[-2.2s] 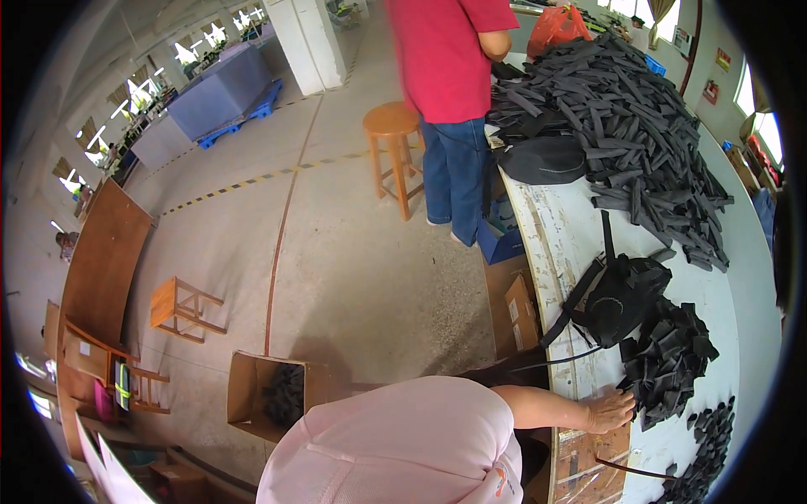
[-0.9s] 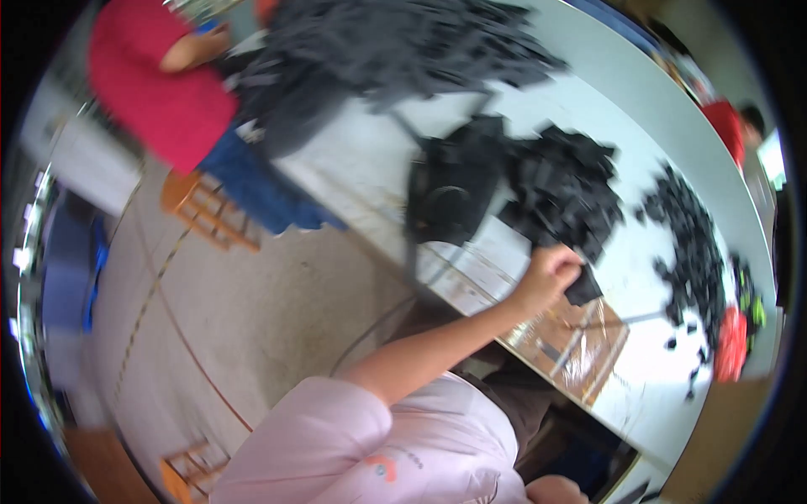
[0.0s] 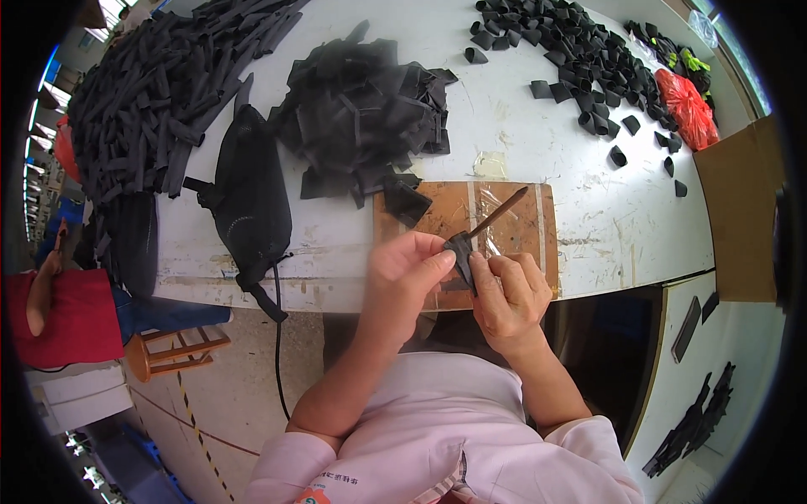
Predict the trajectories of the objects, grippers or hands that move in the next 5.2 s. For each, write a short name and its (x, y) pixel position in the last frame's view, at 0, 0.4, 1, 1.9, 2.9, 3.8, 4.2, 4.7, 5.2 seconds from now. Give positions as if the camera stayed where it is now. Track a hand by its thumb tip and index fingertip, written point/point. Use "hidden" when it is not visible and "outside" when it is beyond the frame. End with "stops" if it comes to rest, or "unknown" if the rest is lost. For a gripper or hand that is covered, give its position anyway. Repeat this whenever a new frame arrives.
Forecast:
small black fabric pocket: (462, 261) (464, 256) (468, 262) (469, 206) (456, 209) (533, 212) (498, 246) (506, 238) (538, 142)
left hand: (450, 252)/(452, 251) (466, 267)/(464, 262) (460, 253)/(458, 239) (475, 189)/(477, 152) (441, 199)/(449, 195) (513, 267)/(503, 225) (496, 265)/(491, 260) (470, 267)/(466, 256) (412, 208)/(405, 195)
right hand: (474, 279)/(480, 254) (471, 279)/(480, 257) (499, 259)/(494, 260) (505, 172)/(491, 213) (489, 225)/(502, 210) (575, 230)/(550, 257) (514, 276)/(531, 266) (525, 255)/(533, 244) (496, 265)/(497, 265)

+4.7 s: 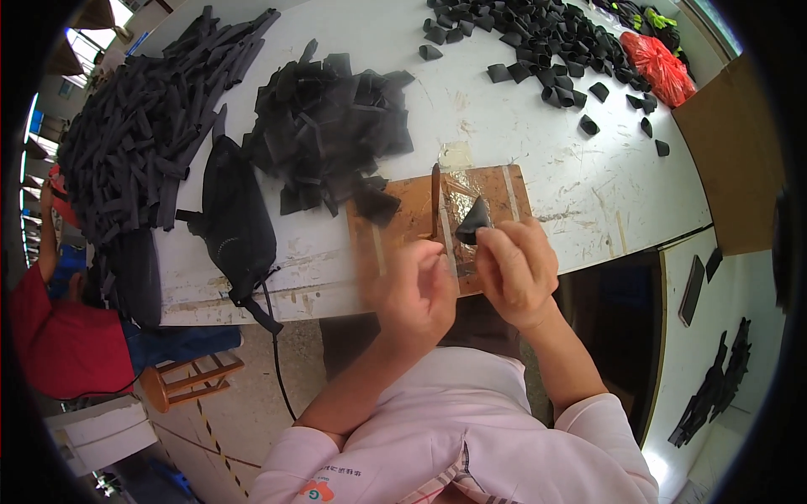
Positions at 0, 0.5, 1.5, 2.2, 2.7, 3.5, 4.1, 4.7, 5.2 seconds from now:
small black fabric pocket: (473, 222) (496, 122) stops
small black fabric pocket: (377, 207) (383, 213) (452, 289) (444, 281) (430, 254) (416, 176) (403, 176) (415, 182) hidden
left hand: (435, 254)/(428, 244) (382, 207)/(374, 196) (437, 278)/(437, 276) (430, 274)/(431, 274) (422, 258)/(421, 253) (385, 170)/(403, 144) (357, 166)/(377, 159) (424, 196)/(421, 178) (417, 144)/(397, 129)
right hand: (488, 234)/(490, 221) (468, 250)/(469, 249) (452, 269)/(451, 265) (444, 270)/(454, 258) (441, 259)/(444, 249) (441, 138)/(439, 175) (419, 206)/(438, 173) (440, 202)/(448, 194) (546, 172)/(517, 186)

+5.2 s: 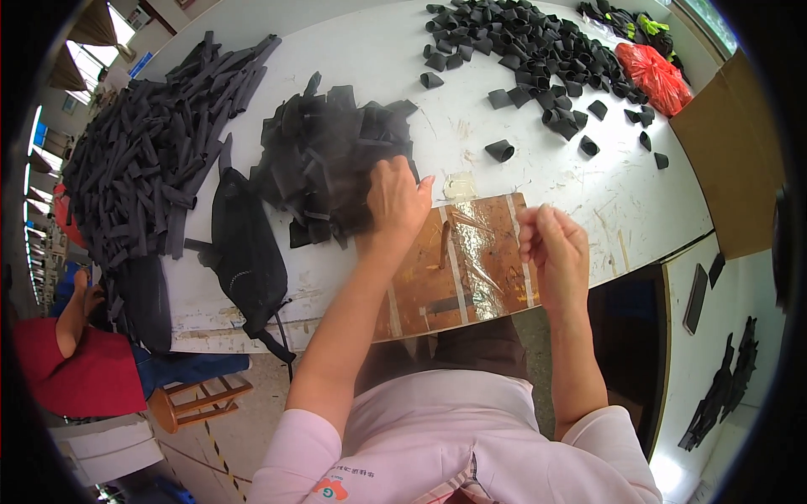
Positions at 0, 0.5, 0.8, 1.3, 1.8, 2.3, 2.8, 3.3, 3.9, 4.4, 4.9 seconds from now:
small black fabric pocket: hidden hidden (401, 234) (383, 224) (461, 317) (468, 321) (463, 325) (457, 335) (436, 277) (438, 286) (437, 236)
left hand: (423, 175)/(404, 161) (385, 204)/(381, 195) (394, 252)/(382, 226) (382, 238)/(379, 237) (428, 306)/(434, 282) (449, 318)/(450, 310) (445, 326)/(445, 317) (440, 326)/(442, 323) (427, 285)/(423, 277) (415, 286)/(412, 268) (407, 223)/(416, 203)
right hand: (550, 204)/(522, 218) (516, 255)/(497, 274) (490, 278)/(476, 295) (458, 304)/(451, 311) (476, 291)/(470, 297) (470, 303)/(471, 301) (463, 311)/(468, 310) (453, 317)/(454, 316) (447, 286)/(449, 277) (455, 277)/(461, 293) (447, 200)/(449, 235)

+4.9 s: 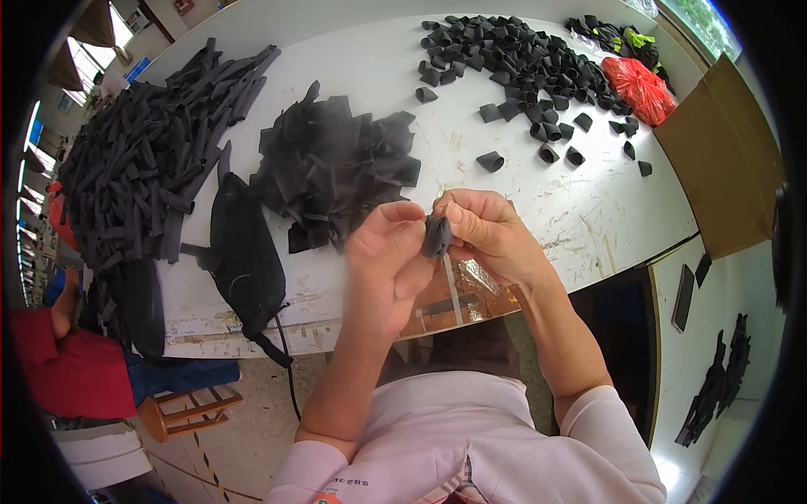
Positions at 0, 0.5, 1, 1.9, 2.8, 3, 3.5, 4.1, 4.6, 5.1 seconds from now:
small black fabric pocket: (436, 236) (433, 235) (444, 233) (421, 229) (430, 222) (438, 229) (480, 187) (530, 172) (526, 152) (526, 152)
small black fabric pocket: (395, 259) (395, 259) (395, 259) (395, 259) (395, 259) (395, 259) (395, 259) (395, 259) (407, 261) (457, 293)
left hand: (409, 224)/(417, 205) (415, 227)/(408, 198) (437, 226)/(436, 207) (420, 237)/(418, 221) (430, 225)/(424, 212) (435, 229)/(426, 221) (415, 252)/(399, 214) (388, 274)/(384, 266) (400, 269)/(398, 265) (421, 300)/(418, 289)
right hand: (446, 202)/(447, 235) (439, 205)/(444, 235) (473, 214)/(452, 200) (446, 235)/(448, 224) (447, 240)/(452, 229) (445, 242)/(449, 226) (482, 225)/(482, 235) (536, 202)/(507, 211) (458, 301)/(456, 294) (462, 307)/(466, 301)

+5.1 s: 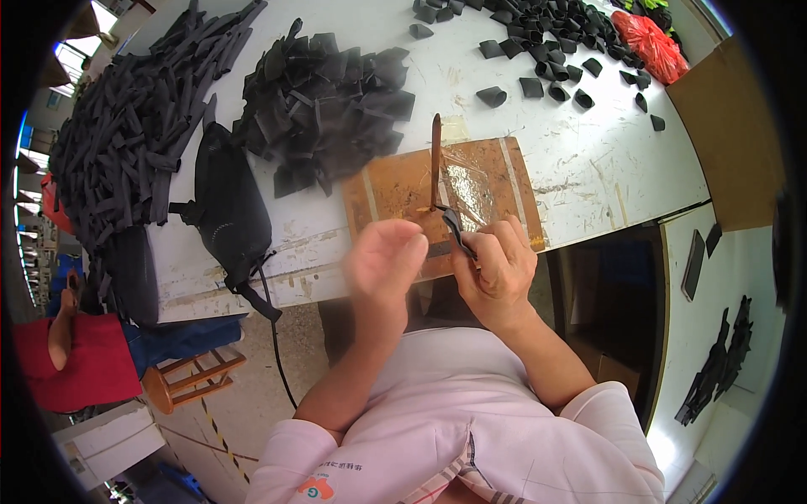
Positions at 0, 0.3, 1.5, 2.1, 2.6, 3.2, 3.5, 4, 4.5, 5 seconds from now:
small black fabric pocket: (456, 232) (448, 230) (436, 206) (427, 143) (442, 152) (411, 152) (429, 149) hidden hidden hidden
left hand: (414, 237)/(412, 225) (438, 238)/(438, 234) (398, 196)/(408, 159) (388, 133)/(401, 115) (442, 146)/(432, 112) (385, 153)/(382, 132) (419, 165)/(415, 159) (389, 131)/(380, 122) (385, 178)/(378, 163) (384, 154)/(382, 149)
right hand: (462, 248)/(467, 240) (461, 254)/(468, 241) (455, 159)/(458, 204) (442, 106)/(442, 150) (461, 129)/(456, 129) (443, 161)/(446, 143) (460, 149)/(464, 135) (512, 166)/(491, 180) (499, 200)/(483, 220) (492, 222)/(480, 237)

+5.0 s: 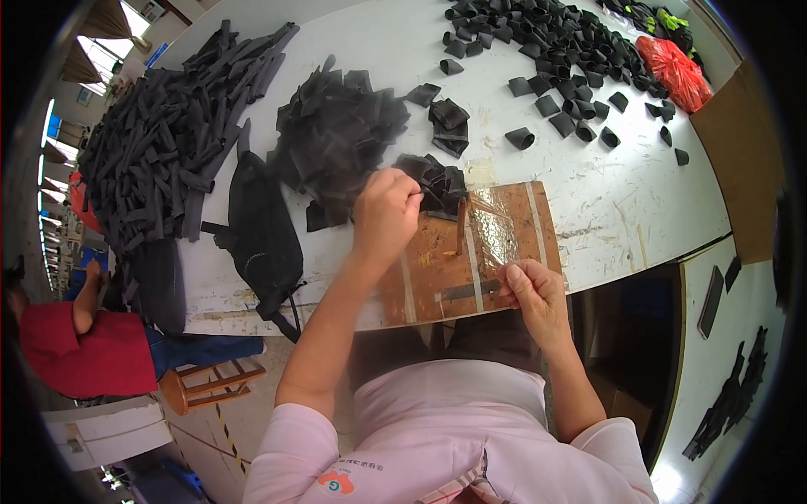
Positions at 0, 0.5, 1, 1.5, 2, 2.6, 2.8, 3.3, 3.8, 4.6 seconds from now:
small black fabric pocket: (417, 194) (470, 297) (469, 292) (462, 276) (451, 213) (464, 212) (435, 198) (558, 94) hidden hidden
left hand: (412, 196)/(410, 191) (451, 293)/(450, 280) (466, 297)/(465, 292) (444, 284)/(442, 260) (406, 209)/(424, 190) (434, 194)/(440, 177) (387, 194)/(400, 183) (424, 181)/(423, 163) (458, 219)/(455, 193) (456, 218)/(454, 211)
right hand: (511, 267)/(500, 280) (478, 270)/(472, 273) (484, 271)/(491, 267) (477, 266)/(476, 264) (480, 171)/(464, 205) (452, 236)/(470, 190) (454, 216)/(468, 198) (560, 129)/(533, 136) (527, 236)/(507, 252) (503, 250)/(491, 271)

